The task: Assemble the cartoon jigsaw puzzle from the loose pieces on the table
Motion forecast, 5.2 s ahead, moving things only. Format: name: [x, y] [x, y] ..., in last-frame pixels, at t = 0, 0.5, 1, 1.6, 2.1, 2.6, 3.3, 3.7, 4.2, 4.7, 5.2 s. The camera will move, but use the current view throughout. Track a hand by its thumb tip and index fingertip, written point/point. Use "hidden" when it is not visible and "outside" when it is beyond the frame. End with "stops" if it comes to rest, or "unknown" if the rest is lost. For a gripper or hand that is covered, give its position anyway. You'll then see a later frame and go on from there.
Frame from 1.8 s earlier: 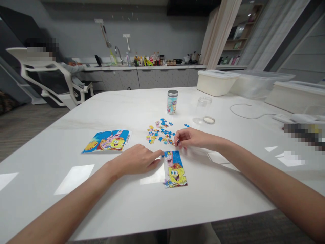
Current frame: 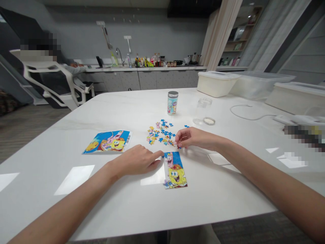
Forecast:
blue and red puzzle piece: [179, 147] [178, 145] [179, 145] [180, 143] [176, 139] [176, 140] [177, 139] [176, 139] stops
right hand: [178, 148]/[177, 144] [180, 148]/[178, 141] [175, 142]/[176, 139] [176, 141]/[175, 137] [178, 141]/[177, 134] [176, 139]/[176, 136] [176, 137]/[175, 138] [175, 138]/[176, 136] [176, 140]/[176, 136] [176, 139]/[176, 137] [178, 141]/[176, 141]

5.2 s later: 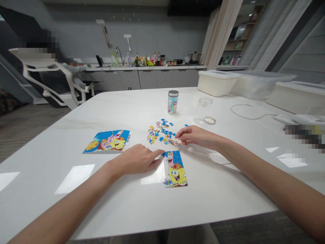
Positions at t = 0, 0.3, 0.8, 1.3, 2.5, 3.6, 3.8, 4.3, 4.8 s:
blue and red puzzle piece: [179, 141] [177, 141] [177, 140] [178, 139] [182, 131] [187, 129] [188, 130] [189, 133] [190, 137]
left hand: [159, 159]/[162, 153] [159, 159]/[162, 154] [160, 160]/[161, 154] [160, 160]/[161, 155] [158, 159]/[162, 154] [147, 143]/[145, 142] [147, 143]/[146, 144] [148, 144]/[147, 144] [151, 147]/[154, 145]
right hand: [178, 141]/[176, 141] [176, 141]/[176, 139] [176, 140]/[177, 139] [176, 138]/[176, 137] [185, 130]/[183, 127] [188, 130]/[183, 129] [182, 133]/[176, 130] [186, 135]/[181, 134] [194, 131]/[189, 134]

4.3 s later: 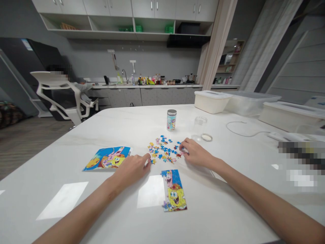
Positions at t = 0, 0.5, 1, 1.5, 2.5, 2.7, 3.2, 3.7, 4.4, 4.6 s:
blue and red puzzle piece: [188, 150] [189, 153] [194, 158] [193, 160] [176, 153] [176, 153] [180, 151] stops
right hand: [185, 151]/[180, 151] [193, 148]/[188, 151] [195, 149]/[193, 156] [193, 150]/[191, 157] [184, 156]/[172, 156] [184, 155]/[173, 154] [182, 153]/[177, 152] [186, 154]/[178, 153] [184, 153]/[178, 152] [182, 154]/[178, 152]

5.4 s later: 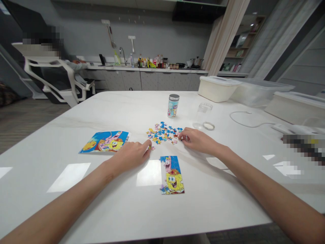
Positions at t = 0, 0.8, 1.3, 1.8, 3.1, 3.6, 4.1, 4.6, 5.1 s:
left hand: [150, 149]/[147, 148] [151, 149]/[148, 146] [149, 149]/[147, 148] [148, 148]/[147, 147] [154, 142]/[148, 146] stops
right hand: [185, 140]/[179, 141] [189, 141]/[179, 139] [188, 140]/[179, 138] [188, 140]/[179, 139] [185, 139]/[181, 140] [188, 137]/[182, 138] [185, 144]/[184, 144] [182, 142]/[180, 136] [182, 139]/[180, 134]

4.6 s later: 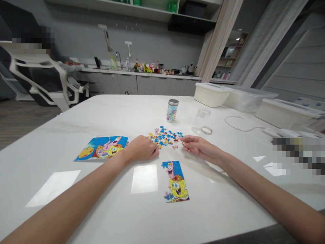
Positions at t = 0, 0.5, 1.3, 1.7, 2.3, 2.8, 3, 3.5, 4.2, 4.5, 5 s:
blue and red puzzle piece: [183, 143] [181, 141] [184, 141] [183, 143] [185, 146] [183, 146] [184, 146] [182, 147] [181, 147] [182, 149] [184, 150]

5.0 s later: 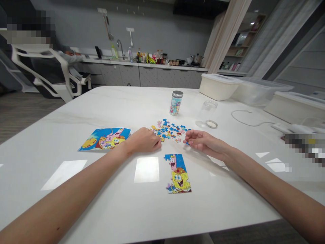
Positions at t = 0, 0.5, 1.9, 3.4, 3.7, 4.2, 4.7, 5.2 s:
blue and red puzzle piece: [187, 143] [190, 146] [186, 148] [192, 158] [190, 158] [188, 143] [188, 142] [183, 141]
left hand: [159, 140]/[151, 145] [159, 140]/[151, 145] [159, 140]/[151, 145] [159, 140]/[151, 144] [158, 140]/[151, 145] [159, 138]/[151, 144] [157, 152]/[142, 139] [154, 130]/[147, 136]
right hand: [188, 144]/[186, 135] [188, 145]/[186, 135] [187, 145]/[186, 137] [188, 157]/[187, 153] [192, 161]/[193, 159] [191, 145]/[191, 145] [187, 148]/[180, 146] [187, 147]/[183, 149]

